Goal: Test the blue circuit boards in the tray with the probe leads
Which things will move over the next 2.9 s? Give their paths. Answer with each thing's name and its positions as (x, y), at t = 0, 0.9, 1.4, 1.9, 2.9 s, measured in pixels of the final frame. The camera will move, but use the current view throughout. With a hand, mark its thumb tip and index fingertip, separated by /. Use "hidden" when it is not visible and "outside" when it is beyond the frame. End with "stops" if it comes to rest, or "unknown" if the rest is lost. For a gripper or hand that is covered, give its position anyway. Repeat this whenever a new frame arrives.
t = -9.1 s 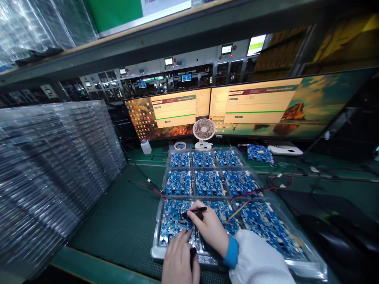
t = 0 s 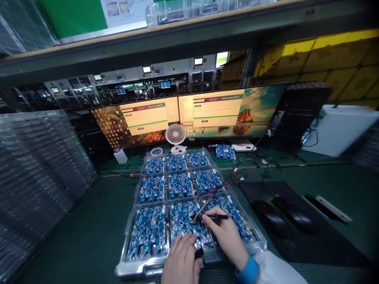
black marker pen: (211, 217) (215, 216) (224, 224) (236, 216) (256, 207)
black marker cap: (199, 253) (195, 248) (188, 229) hidden hidden
left hand: (195, 255)/(199, 243) (191, 252)/(196, 242) (187, 234)/(189, 227) (191, 223)/(188, 212) (196, 199)/(197, 196)
right hand: (203, 214)/(206, 217) (209, 212)/(211, 217) (218, 219)/(221, 224) (233, 212)/(234, 216) (260, 202)/(261, 206)

